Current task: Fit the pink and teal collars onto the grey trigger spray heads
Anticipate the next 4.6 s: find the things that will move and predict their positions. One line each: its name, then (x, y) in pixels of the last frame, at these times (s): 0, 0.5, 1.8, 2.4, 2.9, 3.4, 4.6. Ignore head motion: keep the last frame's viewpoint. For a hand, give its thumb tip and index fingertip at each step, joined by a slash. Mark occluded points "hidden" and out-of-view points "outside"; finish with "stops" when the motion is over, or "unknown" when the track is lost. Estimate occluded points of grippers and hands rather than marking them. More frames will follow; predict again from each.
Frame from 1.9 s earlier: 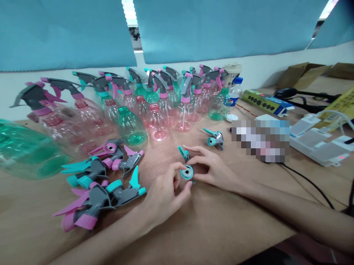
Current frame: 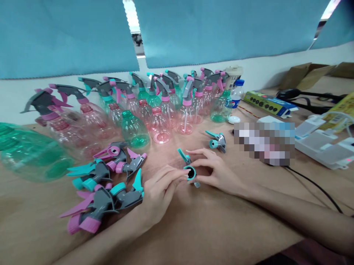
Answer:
grey spray head with teal collar and trigger: (190, 169) (190, 171) (191, 174) (192, 175) (191, 175) (192, 177) (192, 180)
left hand: (180, 177)/(190, 173) (186, 190)/(200, 197) (193, 193)/(196, 184) (194, 202)/(196, 187) (194, 199)/(195, 185) (193, 197)/(194, 183) (191, 195)/(191, 182)
right hand: (191, 179)/(187, 171) (192, 178)/(186, 172) (192, 180)/(187, 175) (193, 183)/(186, 177) (193, 183)/(186, 177) (192, 186)/(184, 178) (193, 188)/(186, 182)

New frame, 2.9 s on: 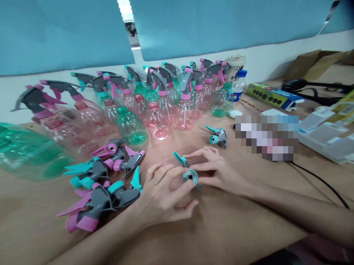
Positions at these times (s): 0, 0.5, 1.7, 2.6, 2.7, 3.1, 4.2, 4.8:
grey spray head with teal collar and trigger: (190, 173) (190, 176) (190, 179) (189, 176) (190, 177) (188, 178) (225, 146) (219, 146)
left hand: (193, 198)/(194, 183) (192, 195)/(193, 181) (189, 193)/(190, 180) (192, 192)/(194, 180) (193, 196)/(196, 185) (193, 192)/(195, 185) (194, 177)/(195, 177) (132, 184)/(137, 179)
right hand: (192, 181)/(185, 174) (191, 184)/(182, 176) (192, 186)/(185, 180) (192, 184)/(183, 176) (191, 184)/(183, 176) (191, 185)/(184, 176) (224, 158)/(230, 146) (210, 154)/(215, 144)

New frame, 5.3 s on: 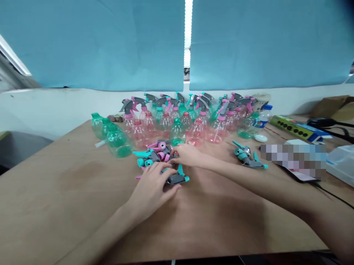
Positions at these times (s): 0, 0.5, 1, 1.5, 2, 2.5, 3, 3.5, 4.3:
grey spray head with pink collar and trigger: (173, 155) (173, 154) (172, 155) (201, 150) (214, 162) (218, 163) stops
left hand: (176, 184)/(177, 174) (165, 182)/(171, 181) (165, 188)/(171, 182) (170, 186)/(173, 181) (212, 170)/(213, 160) (214, 170)/(219, 166) (217, 173)/(221, 165) (217, 174)/(221, 169) (218, 172)/(217, 175)
right hand: (170, 161)/(173, 158) (171, 162)/(176, 157) (163, 162)/(172, 158) (200, 157)/(201, 152) (214, 169)/(210, 162) (218, 173)/(216, 163) (220, 171)/(217, 163) (219, 173)/(216, 165) (218, 176)/(214, 168)

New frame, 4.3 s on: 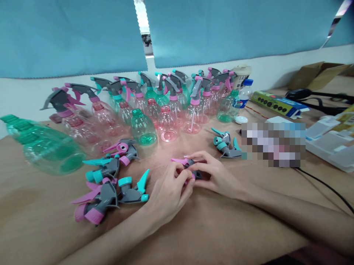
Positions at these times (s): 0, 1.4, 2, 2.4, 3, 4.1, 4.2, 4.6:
left hand: (191, 179)/(191, 181) (185, 178)/(188, 182) (190, 178)/(182, 190) (193, 193)/(193, 188) (198, 200)/(199, 186) (198, 192)/(201, 186) (199, 193)/(200, 186) (196, 188)/(193, 178)
right hand: (191, 183)/(186, 174) (193, 179)/(190, 168) (192, 187)/(188, 173) (194, 186)/(189, 172) stops

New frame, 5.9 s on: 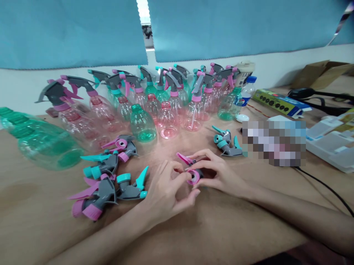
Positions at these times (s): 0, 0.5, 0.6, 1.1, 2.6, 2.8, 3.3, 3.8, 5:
grey spray head with pink collar and trigger: (193, 173) (202, 161) (213, 153) (276, 183) (232, 169) (232, 169) (231, 166) (230, 163) (232, 159)
grey spray head with teal collar and trigger: (130, 191) (130, 191) (130, 191) (130, 191) (130, 191) (136, 189) (149, 186) (161, 190) (166, 188)
grey spray head with teal collar and trigger: (223, 138) (223, 138) (223, 138) (223, 138) hidden (212, 139) (215, 144) (213, 146) (197, 144)
left hand: (195, 187)/(195, 178) (186, 180)/(190, 176) (186, 181)/(190, 177) (191, 178)/(193, 176) (134, 201)/(128, 176) (143, 198)/(134, 179) (152, 190)/(150, 172) (159, 193)/(164, 177) (172, 193)/(171, 181)
right hand: (195, 185)/(188, 171) (198, 170)/(197, 158) (208, 160)/(207, 151) (255, 184)/(259, 172) unknown

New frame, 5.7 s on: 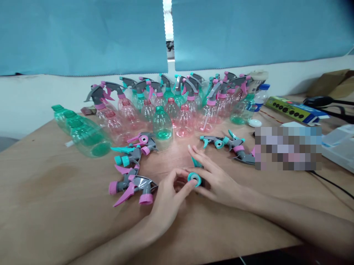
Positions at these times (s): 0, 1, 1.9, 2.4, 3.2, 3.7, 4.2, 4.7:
grey spray head with teal collar and trigger: (195, 177) (191, 171) (191, 174) (195, 161) (194, 164) (192, 177) (192, 177) (193, 174)
left hand: (194, 180)/(190, 179) (184, 178)/(191, 173) (186, 179)/(190, 178) (181, 176)/(184, 179) (189, 175)/(188, 173) (185, 179)/(192, 181) (181, 180)/(190, 181) (200, 198)/(197, 184)
right hand: (193, 185)/(184, 171) (194, 180)/(187, 169) (193, 182)/(187, 172) (196, 170)/(193, 162) (196, 172)/(193, 165) (193, 188)/(189, 177) (193, 188)/(190, 176) (195, 182)/(190, 171)

